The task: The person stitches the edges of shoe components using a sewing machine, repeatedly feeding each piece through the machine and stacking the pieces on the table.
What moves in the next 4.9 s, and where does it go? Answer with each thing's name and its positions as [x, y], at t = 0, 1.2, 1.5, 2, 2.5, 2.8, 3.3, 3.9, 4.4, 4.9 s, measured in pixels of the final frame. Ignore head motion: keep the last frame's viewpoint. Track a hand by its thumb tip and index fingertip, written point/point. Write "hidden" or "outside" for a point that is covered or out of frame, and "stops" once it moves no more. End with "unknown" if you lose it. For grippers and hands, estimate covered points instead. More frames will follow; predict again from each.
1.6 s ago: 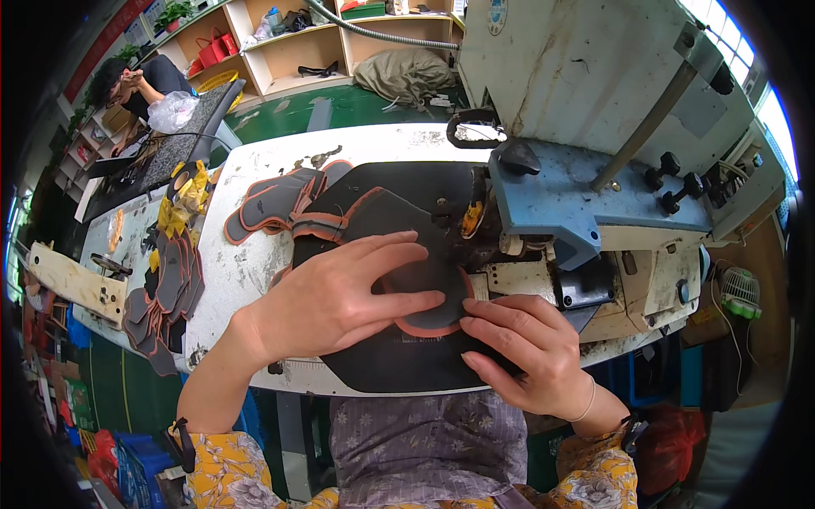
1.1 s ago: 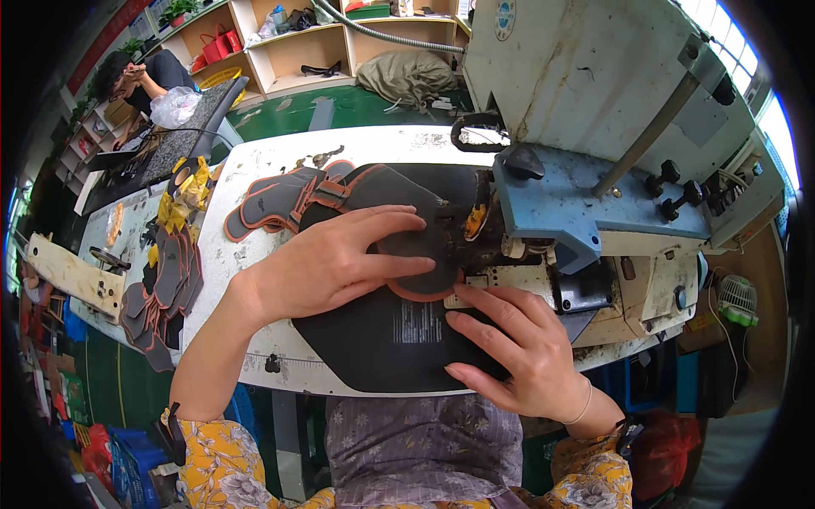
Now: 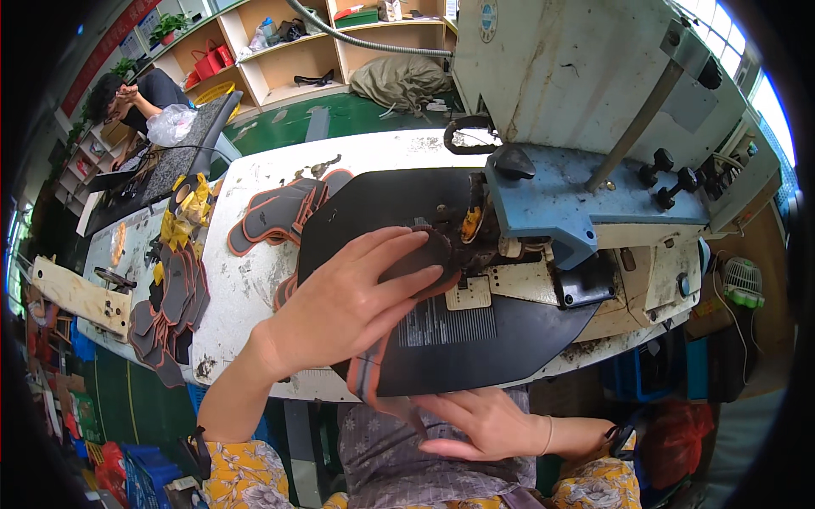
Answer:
gray shoe upper with orange edging: [388, 299] [386, 292] [392, 228] [419, 209] [411, 206] [402, 204] [357, 227] [386, 260] [393, 264] [410, 264]
left hand: [404, 310]/[435, 275] [437, 404]/[464, 379] [393, 320]/[426, 286] [379, 282]/[427, 259] [383, 282]/[434, 254] [387, 282]/[431, 249] [401, 300]/[417, 260] [352, 291]/[423, 277] [404, 333]/[421, 276] [414, 355]/[428, 287]
right hand: [428, 439]/[430, 406] [461, 347]/[428, 306] [482, 360]/[475, 323] [449, 381]/[452, 308] [451, 377]/[455, 307] [452, 374]/[459, 306] [446, 377]/[452, 313] [441, 377]/[453, 304] [444, 376]/[447, 320] [452, 369]/[458, 334]

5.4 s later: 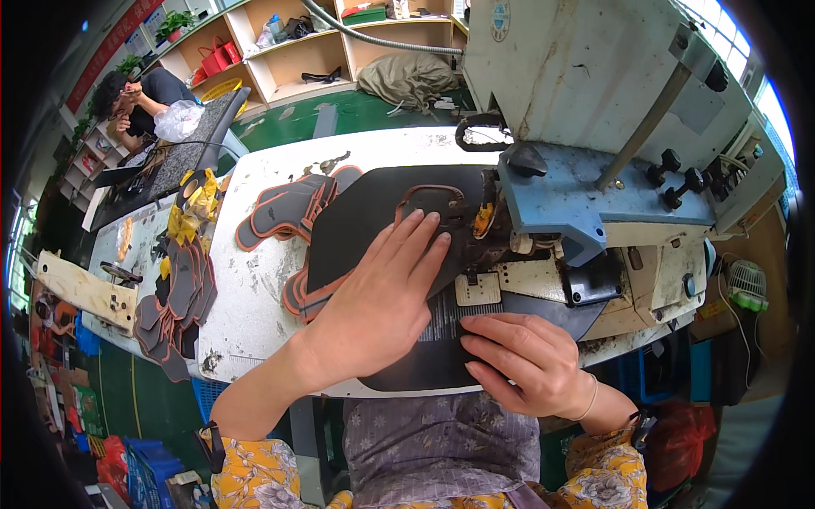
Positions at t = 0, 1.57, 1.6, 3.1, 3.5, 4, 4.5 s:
gray shoe upper with orange edging: [420, 229] [158, 308] [158, 308] hidden hidden hidden hidden
gray shoe upper with orange edging: hidden [337, 380] [349, 392] [423, 277] [404, 239] [399, 209] [361, 247]
left hand: [416, 299]/[438, 238] [305, 362]/[307, 325] [301, 356]/[303, 323] [402, 334]/[449, 287] [395, 328]/[448, 303] [385, 285]/[441, 268] [412, 309]/[441, 270]
right hand: [471, 363]/[471, 337] [406, 394]/[365, 394] [411, 400]/[366, 406] [494, 343]/[482, 306] [481, 351]/[479, 317] [469, 363]/[471, 315] [464, 364]/[468, 316]

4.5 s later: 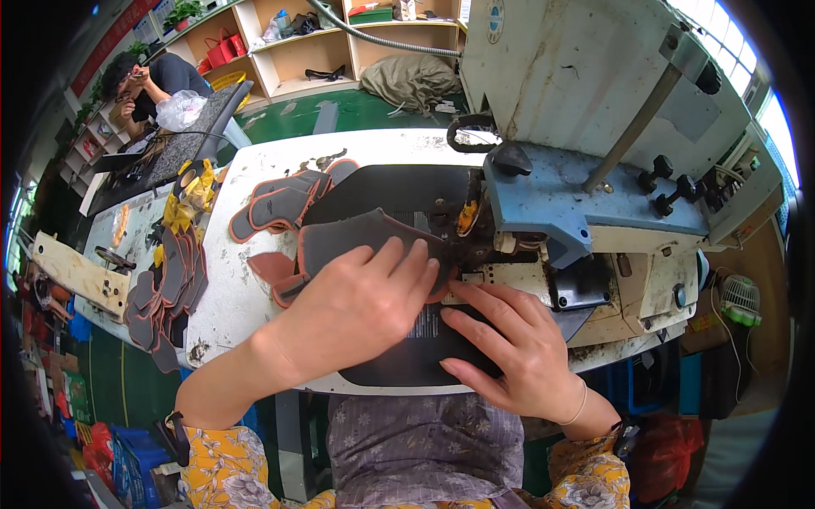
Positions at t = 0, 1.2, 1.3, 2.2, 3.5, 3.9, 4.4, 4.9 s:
gray shoe upper with orange edging: [350, 242] [464, 338] [471, 338] [396, 226] [380, 205] [350, 222] [397, 254] [401, 263]
left hand: [399, 305]/[429, 268] [449, 345]/[443, 288] [448, 345]/[444, 289] [387, 311]/[421, 284] [393, 287]/[426, 252] [402, 289]/[412, 255] [347, 277]/[414, 262] [382, 313]/[426, 269]
right hand: [448, 363]/[454, 315] [517, 411]/[514, 397] [537, 403]/[536, 382] [469, 367]/[465, 316] [447, 378]/[453, 307] [437, 374]/[443, 309] [446, 357]/[452, 298] [445, 361]/[445, 311]

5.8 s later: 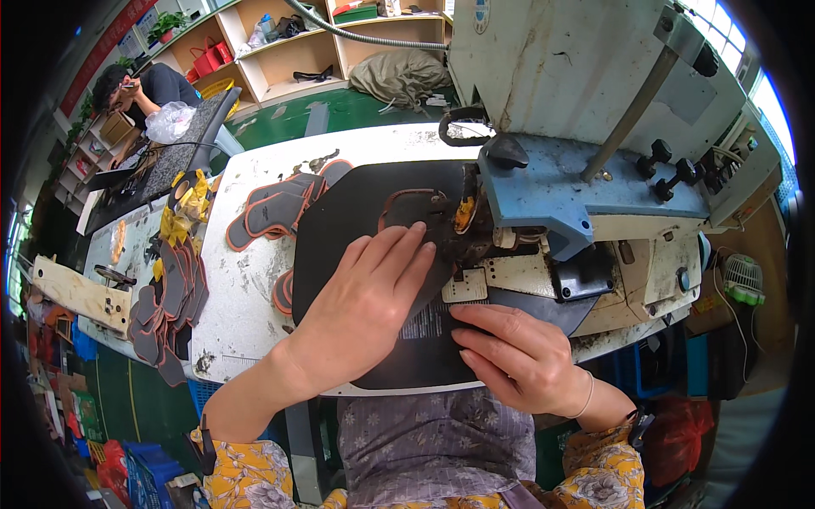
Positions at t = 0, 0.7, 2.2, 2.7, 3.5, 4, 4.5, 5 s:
gray shoe upper with orange edging: [414, 235] [99, 238] [175, 286] stops
gray shoe upper with orange edging: hidden [339, 241] [404, 279] [404, 276] [381, 205] [373, 256] [408, 320] [457, 336]
left hand: [387, 300]/[426, 247] [94, 281]/[92, 238] [398, 350]/[429, 285] [390, 328]/[434, 283] [374, 280]/[420, 257] [397, 306]/[416, 270] [418, 318]/[427, 263] [428, 326]/[419, 271]
right hand: [465, 351]/[464, 332] [407, 326]/[383, 305] [474, 342]/[458, 312] [475, 339]/[467, 311] [453, 356]/[454, 314] [449, 358]/[450, 316] [425, 427]/[423, 383] [533, 402]/[533, 375]

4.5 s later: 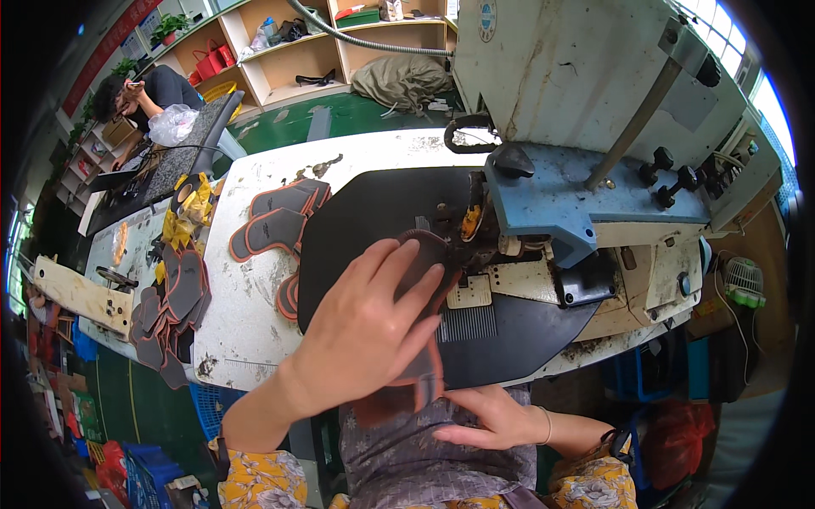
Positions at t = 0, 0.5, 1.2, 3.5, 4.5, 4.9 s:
gray shoe upper with orange edging: [414, 324] [463, 341] [390, 220] [407, 261] [401, 238] [73, 269]
left hand: [426, 323]/[435, 269] [435, 331]/[427, 276] [386, 312]/[422, 282] [418, 321]/[428, 275] [363, 289]/[403, 237] [74, 288]/[88, 282]
right hand: [431, 431]/[428, 388] [538, 406]/[538, 379] [487, 369]/[480, 334] [447, 371]/[451, 315] [461, 373]/[456, 353] [401, 405]/[380, 384]

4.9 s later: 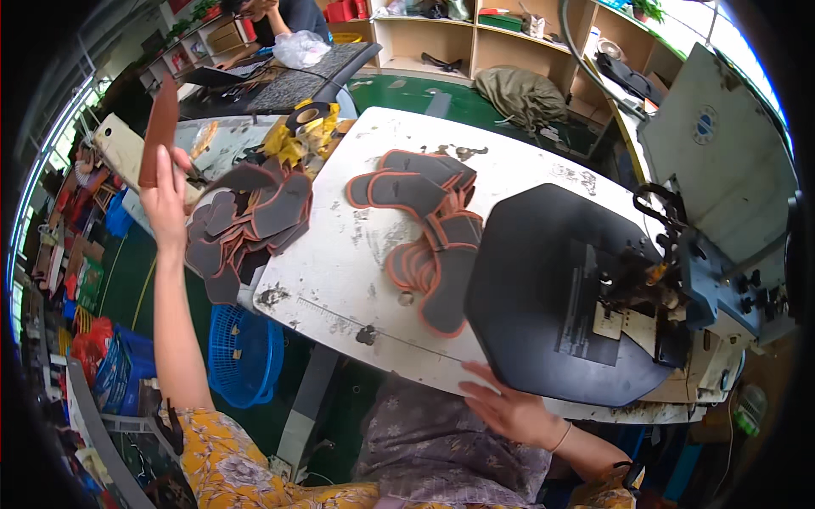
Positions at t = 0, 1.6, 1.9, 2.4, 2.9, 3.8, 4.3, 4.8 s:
gray shoe upper with orange edging: [159, 131] [329, 202] stops
gray shoe upper with orange edging: [451, 261] [536, 298] [539, 293] [543, 248] [549, 224] [534, 286] [531, 291] [534, 362]
left hand: [156, 149]/[177, 150] [538, 346]/[588, 311] [536, 334]/[589, 310] [534, 323]/[583, 318] [541, 289]/[585, 293] [556, 314]/[582, 300] [548, 327]/[589, 305] [574, 350]/[591, 298]
right hand: [471, 404]/[466, 378] [593, 380]/[605, 342] [593, 374]/[606, 338] [590, 370]/[603, 343] [578, 377]/[595, 337] [571, 382]/[593, 344] [502, 450]/[518, 400] [495, 464]/[499, 402]

